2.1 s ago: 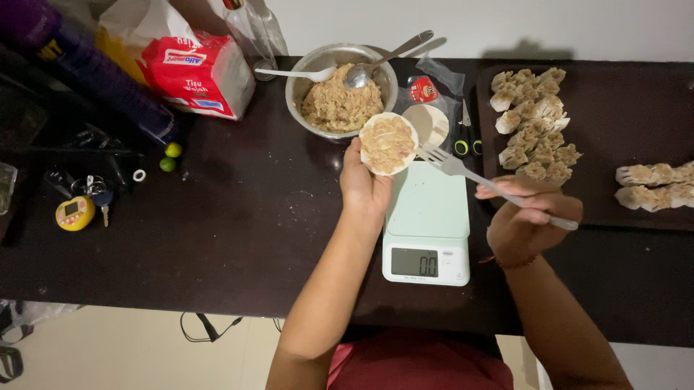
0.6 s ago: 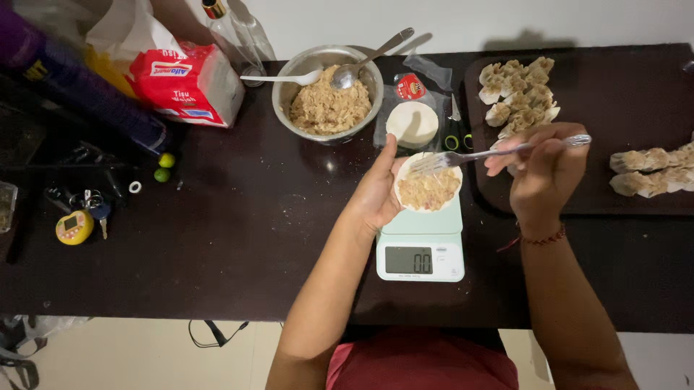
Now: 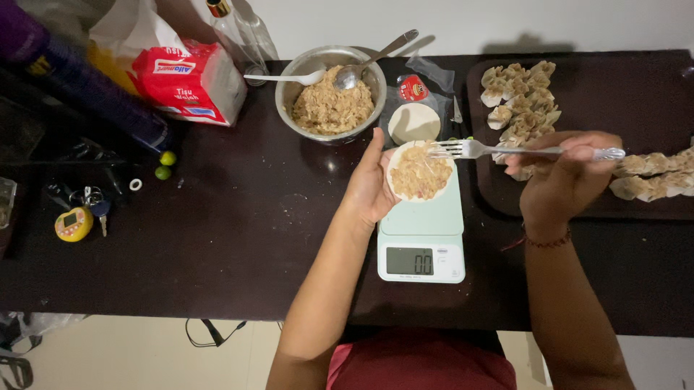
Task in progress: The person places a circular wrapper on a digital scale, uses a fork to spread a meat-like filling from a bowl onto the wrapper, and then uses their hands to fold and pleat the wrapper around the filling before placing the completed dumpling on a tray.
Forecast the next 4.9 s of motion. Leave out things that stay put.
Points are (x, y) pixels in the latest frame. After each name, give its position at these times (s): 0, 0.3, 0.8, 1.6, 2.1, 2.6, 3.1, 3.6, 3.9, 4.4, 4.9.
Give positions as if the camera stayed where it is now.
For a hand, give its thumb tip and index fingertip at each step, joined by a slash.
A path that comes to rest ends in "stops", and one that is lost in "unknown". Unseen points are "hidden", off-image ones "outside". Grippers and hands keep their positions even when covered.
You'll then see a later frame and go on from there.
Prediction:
round dumpling wrapper with filling: (420, 171) (420, 170) (419, 167) (415, 164) (417, 163) (425, 180) (408, 159) (397, 149) (402, 154) (412, 165) (412, 165)
metal fork: (520, 152) (521, 151) (511, 152) (496, 157) (508, 143) (516, 145) (502, 154) (476, 167) (484, 159) (522, 153) (532, 150)
left hand: (379, 131)/(430, 146) (397, 143)/(422, 146) (394, 143)/(417, 145) (388, 142)/(411, 141) (392, 141)/(415, 143) (410, 152)/(428, 165) (379, 140)/(397, 141) (364, 139)/(385, 131) (373, 137)/(393, 138) (386, 139)/(408, 143) (386, 139)/(404, 145)
right hand: (590, 143)/(568, 151) (587, 145)/(566, 144) (568, 140)/(549, 150) (552, 150)/(535, 153) (568, 132)/(548, 131) (580, 123)/(556, 124) (557, 159)/(546, 146) (506, 183)/(486, 167) (523, 153)/(502, 169) (586, 150)/(563, 146) (605, 151)/(578, 140)

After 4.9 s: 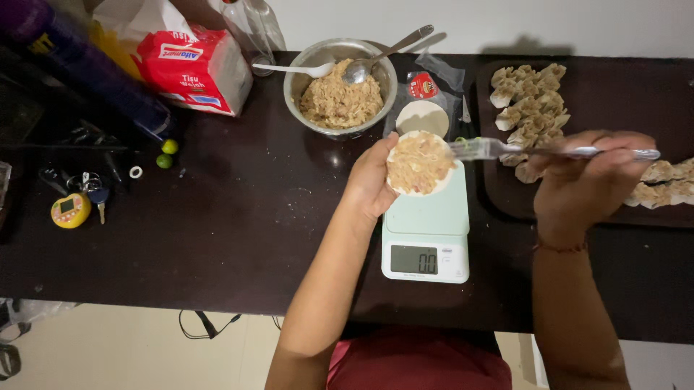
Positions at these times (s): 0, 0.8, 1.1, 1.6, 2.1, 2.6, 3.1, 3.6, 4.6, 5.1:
round dumpling wrapper with filling: (420, 163) (432, 172) (416, 152) (396, 140) (388, 138) (378, 129) (394, 134) (392, 134) (383, 133) (394, 139)
metal fork: (548, 152) (545, 144) (522, 156) (490, 167) (473, 181) (466, 183) (511, 166) (474, 179) (495, 176) (449, 187)
left hand: (395, 135)/(412, 142) (412, 144)/(428, 153) (387, 134)/(407, 132) (362, 136)/(381, 125) (352, 137)/(370, 128) (325, 133)/(360, 113) (337, 133)/(380, 114) (339, 128)/(379, 115) (323, 136)/(372, 111) (329, 142)/(388, 113)
right hand: (624, 155)/(595, 143) (618, 136)/(590, 133) (579, 159)/(563, 157) (547, 187)/(527, 179) (510, 221)/(500, 197) (501, 205)/(477, 186) (561, 187)/(551, 169) (500, 198)/(485, 195) (539, 203)/(531, 180) (475, 215)/(459, 215)

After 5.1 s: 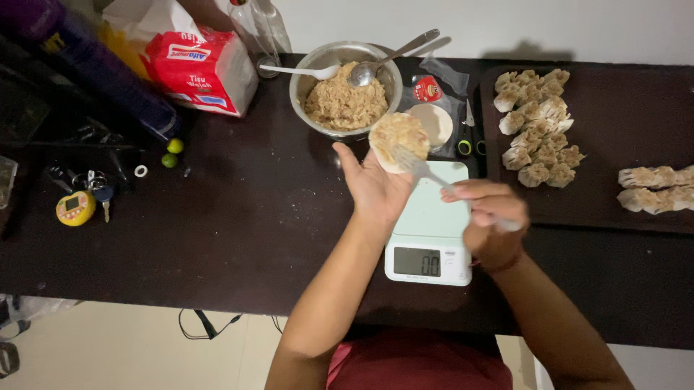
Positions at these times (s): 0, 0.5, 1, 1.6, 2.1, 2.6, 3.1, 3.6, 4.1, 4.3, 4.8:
round dumpling wrapper with filling: (399, 142) (422, 152) (403, 132) (401, 135) (397, 141) (395, 139) (393, 140) (380, 135) (367, 133) (360, 134) (301, 129)
metal fork: (453, 190) (509, 171) (472, 183) (484, 186) (445, 190) (448, 192) (452, 192) (447, 190) (460, 198) (474, 176) (371, 115)
left hand: (335, 144)/(393, 116) (359, 134)/(424, 127) (341, 137)/(394, 117) (330, 137)/(386, 110) (329, 144)/(384, 115) (320, 137)/(381, 110) (323, 137)/(383, 113) (310, 132)/(371, 104) (296, 136)/(353, 102) (297, 139)/(342, 110) (241, 151)/(275, 105)
right hand: (480, 218)/(462, 218) (553, 176)/(514, 179) (506, 201)/(499, 195) (529, 225)/(527, 208) (457, 226)/(458, 212) (473, 229)/(474, 215) (477, 229)/(475, 215) (479, 232)/(475, 214) (497, 237)/(490, 218) (507, 205)/(488, 186) (346, 111)/(358, 114)

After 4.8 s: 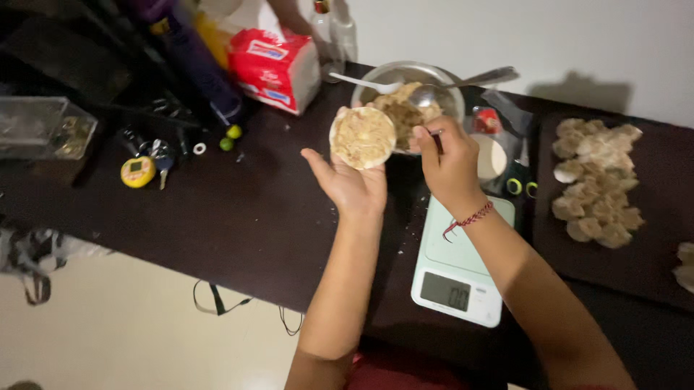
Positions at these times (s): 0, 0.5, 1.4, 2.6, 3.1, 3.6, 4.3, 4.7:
round dumpling wrapper with filling: (362, 138) (409, 143) (507, 193) (482, 187) (489, 197) (480, 196) (480, 202) (475, 203)
left hand: (302, 148)/(342, 110) (339, 143)/(393, 110) (445, 170)/(510, 156) (421, 166)/(484, 152) (436, 174)/(499, 164) (421, 169)/(491, 160) (428, 171)/(501, 164) (426, 168)/(497, 162)
right hand: (413, 128)/(422, 133) (440, 156)/(445, 146) (507, 217)/(533, 216) (513, 220)/(507, 211) (503, 216)/(512, 212) (493, 222)/(499, 222) (498, 220)/(506, 215) (503, 224)/(500, 222)

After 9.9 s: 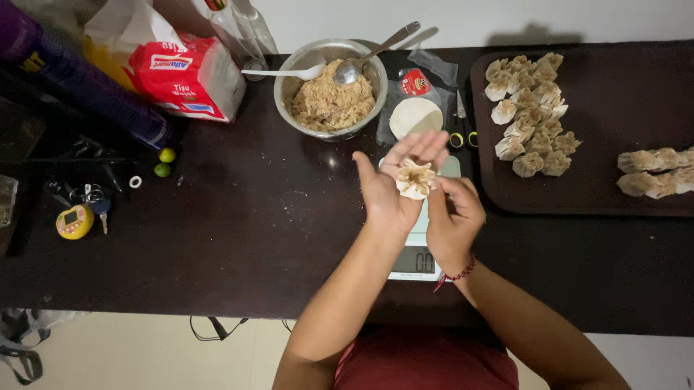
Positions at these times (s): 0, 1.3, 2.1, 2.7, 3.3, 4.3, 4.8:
round dumpling wrapper with filling: (415, 180) (418, 171) (426, 174) (432, 169) (425, 175) (428, 183) (430, 182)
left hand: (354, 154)/(421, 131) (363, 158)/(423, 125) (469, 184)/(459, 165) (469, 187)/(454, 172) (468, 188)/(451, 181) (470, 203)/(453, 191) (475, 194)/(453, 190)
right hand: (435, 182)/(432, 178) (426, 181)/(427, 168) (448, 182)/(454, 180) (445, 184)/(446, 168) (440, 192)/(442, 169) (441, 197)/(441, 179) (447, 188)/(443, 175)

